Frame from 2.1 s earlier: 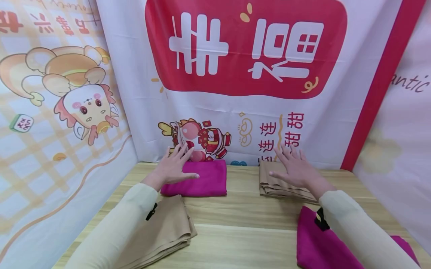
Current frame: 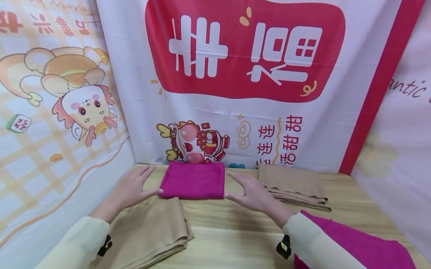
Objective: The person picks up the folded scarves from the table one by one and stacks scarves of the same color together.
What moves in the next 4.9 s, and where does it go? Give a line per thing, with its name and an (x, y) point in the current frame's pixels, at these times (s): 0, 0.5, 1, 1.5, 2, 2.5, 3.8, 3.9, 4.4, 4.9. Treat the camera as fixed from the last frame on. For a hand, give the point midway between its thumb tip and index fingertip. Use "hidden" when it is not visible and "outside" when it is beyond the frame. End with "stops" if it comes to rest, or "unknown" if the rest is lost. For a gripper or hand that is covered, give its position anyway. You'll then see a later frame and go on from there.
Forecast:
left hand: (156, 177) (139, 190) (120, 202) (101, 217) (96, 228) (98, 231) (104, 233) stops
right hand: (223, 182) (207, 192) (194, 201) (187, 206) (184, 208) (181, 211) (173, 219) (173, 220) (169, 221) (168, 221)

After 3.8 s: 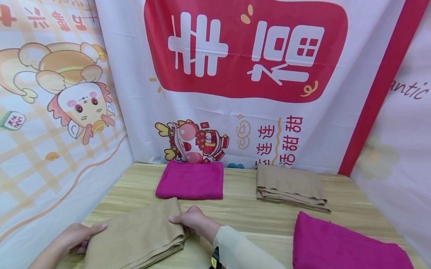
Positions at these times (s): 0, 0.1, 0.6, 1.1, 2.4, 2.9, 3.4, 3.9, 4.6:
folded tan scarf: (137, 235) (137, 235) (136, 235) (135, 236) (133, 237) (133, 234) (138, 231) (147, 225) (160, 220)
right hand: (171, 220) (170, 220) (167, 221) (166, 221) (165, 219) (165, 216) (168, 212) (176, 207) (187, 205)

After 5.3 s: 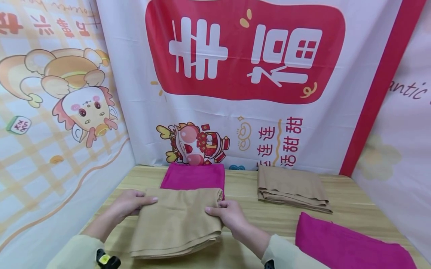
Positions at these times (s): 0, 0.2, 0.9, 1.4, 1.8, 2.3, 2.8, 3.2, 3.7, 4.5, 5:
folded tan scarf: (178, 220) (181, 221) (188, 225) (191, 229) (191, 231) (192, 232) (192, 233) stops
left hand: (152, 202) (156, 202) (161, 204) (164, 208) (164, 209) (168, 210) (169, 211) (169, 212) stops
right hand: (204, 208) (208, 211) (216, 218) (218, 223) (218, 226) (219, 228) (221, 229) (222, 231) (222, 234) stops

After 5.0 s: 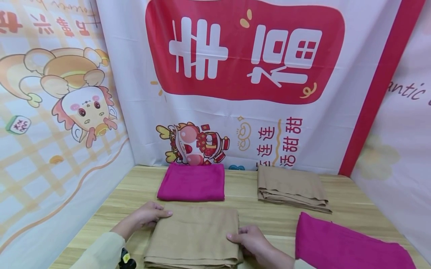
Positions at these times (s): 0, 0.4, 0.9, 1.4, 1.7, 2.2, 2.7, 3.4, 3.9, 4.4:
left hand: (167, 214) (167, 214) (166, 213) (163, 212) (162, 210) (162, 200) (179, 191) (219, 186) (238, 184) (250, 184)
right hand: (225, 236) (227, 236) (229, 235) (232, 233) (235, 232) (244, 225) (263, 212) (295, 200) (315, 191) (328, 188)

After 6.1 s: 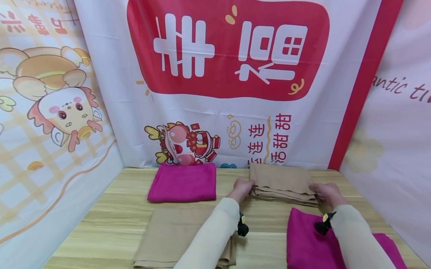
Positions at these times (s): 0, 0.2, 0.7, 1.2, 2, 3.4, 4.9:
left hand: (249, 182) (249, 181) (250, 182) (249, 182) (252, 184) (257, 174) (250, 164)
right hand: (309, 186) (308, 187) (309, 187) (308, 187) (307, 187) (303, 175) (296, 163)

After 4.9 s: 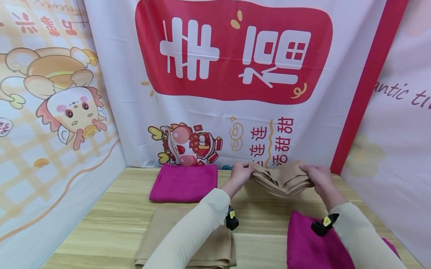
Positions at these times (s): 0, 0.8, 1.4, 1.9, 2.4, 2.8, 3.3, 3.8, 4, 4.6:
folded tan scarf: (281, 179) (272, 180) (264, 183) (256, 185) (249, 187) (241, 189) (232, 192) (220, 196) (216, 197) (204, 203)
left hand: (252, 166) (243, 167) (233, 168) (226, 169) (218, 170) (210, 170) (201, 171) (189, 174) (186, 176) (174, 181)
right hand: (298, 166) (290, 166) (279, 169) (274, 170) (267, 171) (260, 173) (251, 175) (240, 179) (236, 182) (226, 188)

